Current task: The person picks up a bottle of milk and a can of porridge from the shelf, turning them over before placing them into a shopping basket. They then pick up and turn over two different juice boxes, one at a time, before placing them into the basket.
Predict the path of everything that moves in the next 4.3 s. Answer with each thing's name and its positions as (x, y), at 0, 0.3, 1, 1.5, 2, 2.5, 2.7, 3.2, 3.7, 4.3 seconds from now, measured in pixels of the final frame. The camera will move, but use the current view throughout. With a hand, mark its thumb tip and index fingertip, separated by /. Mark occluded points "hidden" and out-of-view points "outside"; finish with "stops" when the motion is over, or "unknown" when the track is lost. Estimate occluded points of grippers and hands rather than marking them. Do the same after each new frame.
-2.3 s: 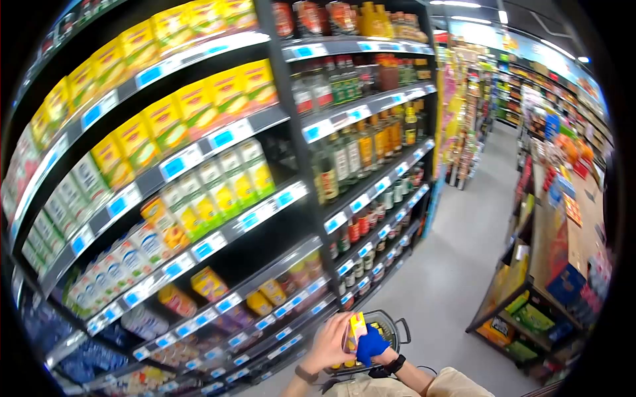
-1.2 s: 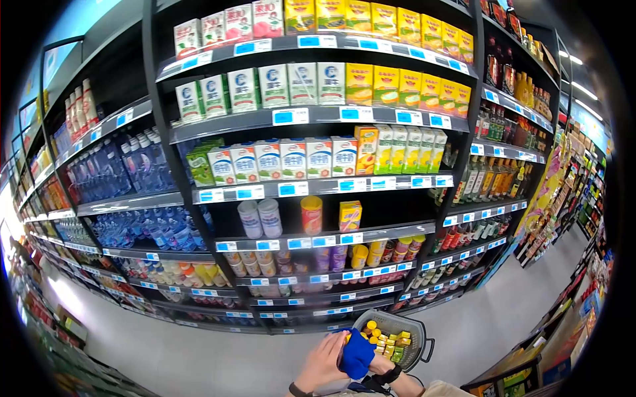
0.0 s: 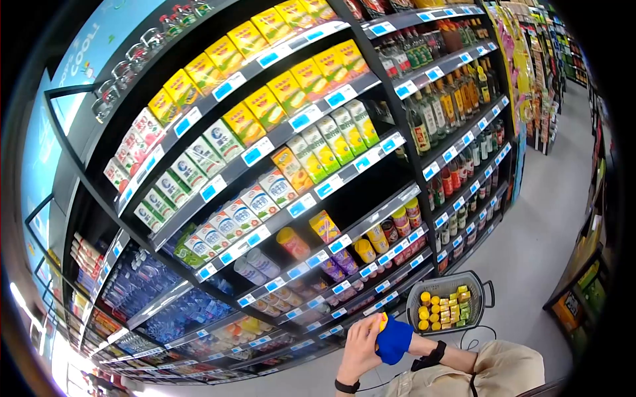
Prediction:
blue cloth: (394, 339) (414, 326) (434, 319) (429, 324) (427, 316) (430, 313) (430, 311) (428, 314) (432, 301) (433, 299)
yellow juice box: (382, 324) (400, 325) (414, 314) (404, 312) (413, 310) (413, 303) (413, 299) (412, 306) stops
left hand: (382, 347)/(380, 315) (412, 350)/(410, 312) (431, 333)/(423, 305) (416, 334)/(403, 306) (431, 334)/(418, 305) (412, 331)/(385, 317) (416, 328)/(398, 319) (415, 330)/(398, 322) (415, 332)/(396, 324) (412, 327)/(401, 316)
right hand: (376, 350)/(372, 342) (390, 340)/(384, 328) (426, 323)/(416, 319) (420, 329)/(413, 323) (415, 317)/(406, 309) (418, 317)/(414, 313) (418, 313)/(420, 311) (413, 317)/(411, 311) (416, 301)/(412, 286) (419, 298)/(417, 288)

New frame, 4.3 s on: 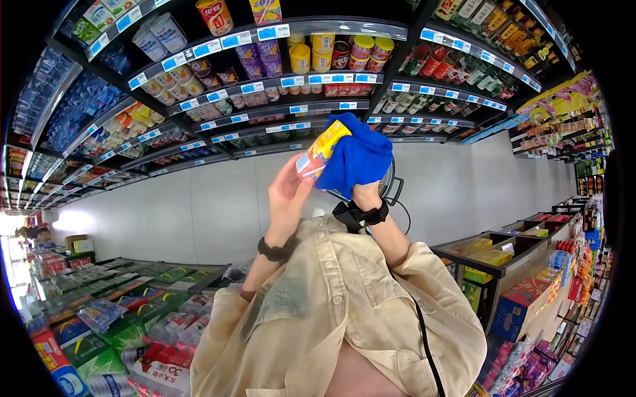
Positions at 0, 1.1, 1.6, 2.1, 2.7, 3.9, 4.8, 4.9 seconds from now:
blue cloth: (358, 159) (348, 158) (311, 170) (339, 166) (316, 171) (321, 177) (328, 169) (328, 167)
yellow juice box: (323, 150) (304, 156) (300, 155) (295, 154) (277, 166) (262, 158) (311, 148) (316, 143)
left hand: (311, 179)/(304, 155) (310, 178)/(284, 158) (304, 180)/(284, 165) (290, 173)/(269, 163) (265, 162)/(281, 155) (240, 158)/(254, 146) (304, 154)/(305, 133) (309, 152)/(313, 127)
right hand: (340, 145)/(344, 130) (323, 155)/(326, 135) (295, 209)/(288, 177) (321, 159)/(313, 142) (300, 183)/(294, 161) (298, 181)/(295, 164) (321, 154)/(307, 153) (323, 148)/(307, 147)

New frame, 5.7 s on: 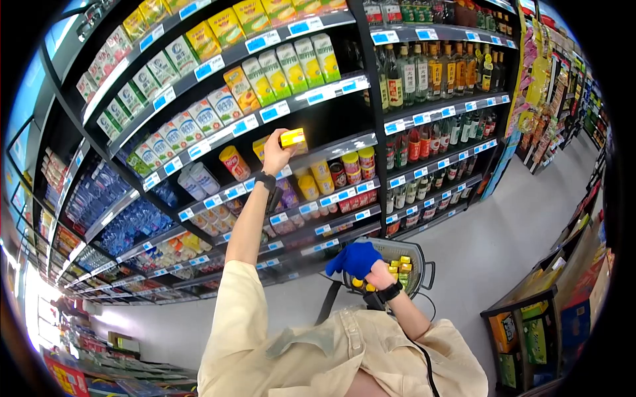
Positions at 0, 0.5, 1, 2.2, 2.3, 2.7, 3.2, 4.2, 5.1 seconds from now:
blue cloth: (355, 260) (362, 262) (360, 265) (360, 269) (362, 268) (365, 267) (359, 269) (425, 251) (424, 256)
left hand: (297, 144)/(289, 133) (295, 139)/(289, 127) (284, 143)/(279, 132) (280, 143)/(280, 131) (280, 144)/(279, 131) (277, 144)/(277, 131) (276, 145)/(275, 132) (286, 173)/(288, 166) (339, 261)/(340, 263)
right hand: (358, 250)/(355, 252) (359, 254)/(354, 257) (354, 257)/(351, 260) (356, 265)/(353, 266) (361, 259)/(356, 260) (365, 257)/(359, 258) (356, 261)/(350, 261) (438, 245)/(430, 240) (409, 255)/(417, 250)

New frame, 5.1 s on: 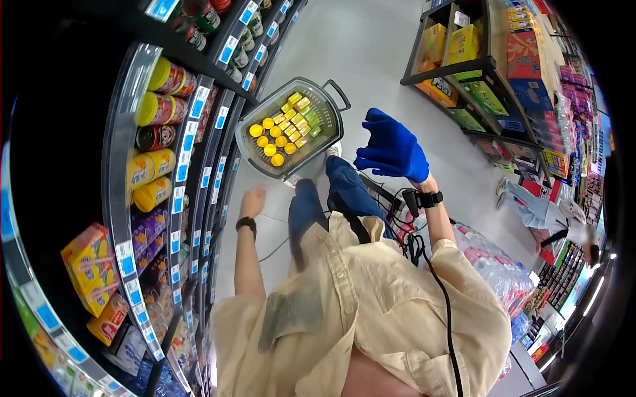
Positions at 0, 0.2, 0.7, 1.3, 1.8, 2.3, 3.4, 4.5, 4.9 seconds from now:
blue cloth: (393, 149) (395, 133) (376, 142) (379, 163) (382, 145) (374, 180) (340, 344) (334, 345) (330, 351)
yellow juice box: hidden hidden hidden (297, 104) (313, 127) (361, 202) (329, 378) (317, 372) (311, 370)
left hand: (262, 190)/(263, 189) (255, 186)/(257, 183) (296, 127)/(293, 119) (303, 110)/(300, 101) (312, 132)/(304, 126) (343, 207)/(339, 187) (343, 367)/(317, 389) (334, 358)/(307, 384) (326, 355)/(303, 382)
right hand: (370, 161)/(375, 146) (379, 136)/(382, 128) (390, 152)/(394, 151) (392, 168)/(396, 167) (383, 149)/(384, 142) (373, 197)/(352, 179) (322, 353)/(302, 346) (320, 355)/(312, 350) (321, 361)/(318, 357)

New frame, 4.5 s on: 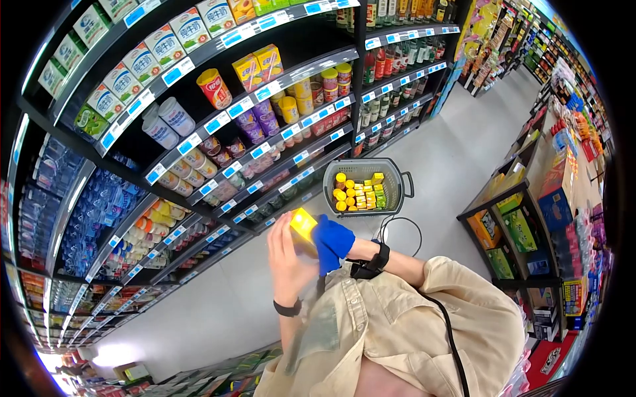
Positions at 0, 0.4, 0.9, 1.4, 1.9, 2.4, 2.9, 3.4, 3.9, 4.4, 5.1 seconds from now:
blue cloth: (332, 242) (328, 234) (327, 242) (329, 237) (332, 232) (334, 223) (332, 228) (346, 221) (331, 243) (372, 178) (418, 132)
yellow juice box: (303, 230) (301, 226) (304, 227) (303, 225) (298, 221) (309, 232) (309, 235) (312, 235) (302, 238) (355, 186) (411, 131)
left hand: (323, 251)/(290, 215) (318, 240)/(289, 214) (326, 251)/(297, 217) (322, 245)/(287, 209) (309, 238)/(289, 223) (315, 249)/(299, 230) (315, 253)/(301, 234) (319, 248)/(303, 235) (310, 243)/(290, 234) (353, 196)/(352, 182) (405, 143)/(412, 130)
right hand: (311, 243)/(306, 236) (307, 246)/(310, 235) (308, 253)/(307, 245) (309, 247)/(310, 240) (314, 240)/(315, 238) (317, 234)/(311, 210) (317, 239)/(310, 217) (328, 223)/(324, 217) (315, 247)/(307, 250) (361, 179)/(364, 174) (417, 137)/(406, 130)

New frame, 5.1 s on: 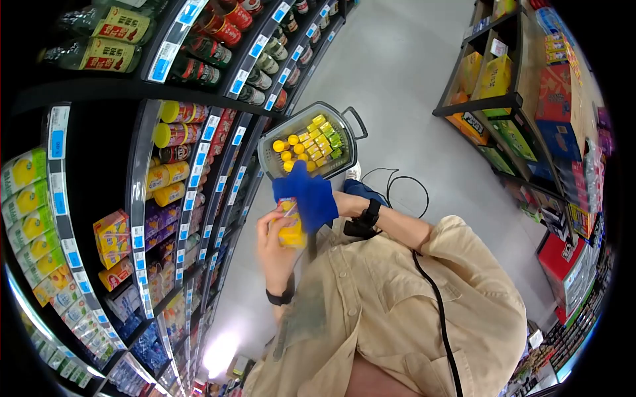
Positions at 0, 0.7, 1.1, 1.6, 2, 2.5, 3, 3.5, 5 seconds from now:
blue cloth: (307, 197) (278, 187) (283, 190) (275, 193) (278, 189) (274, 196) (266, 183) (380, 138) (392, 188)
yellow juice box: (290, 224) (233, 229) (162, 223) (92, 223) (106, 215) (105, 217) (105, 218) (101, 223) hidden
left hand: (292, 236)/(292, 222) (234, 232)/(224, 221) (168, 231)/(152, 218) (100, 226)/(81, 221) (108, 215)/(88, 210) (105, 223)/(89, 217) (106, 224)/(88, 219) (128, 209)/(126, 206) (338, 150)/(331, 152)
right hand: (305, 225)/(288, 200) (262, 195)/(270, 193) (269, 184)/(265, 180) (267, 194)/(262, 188) (270, 189)/(264, 182) (263, 198)/(256, 190) (269, 184)/(258, 170) (398, 134)/(378, 119) (388, 198)/(394, 198)

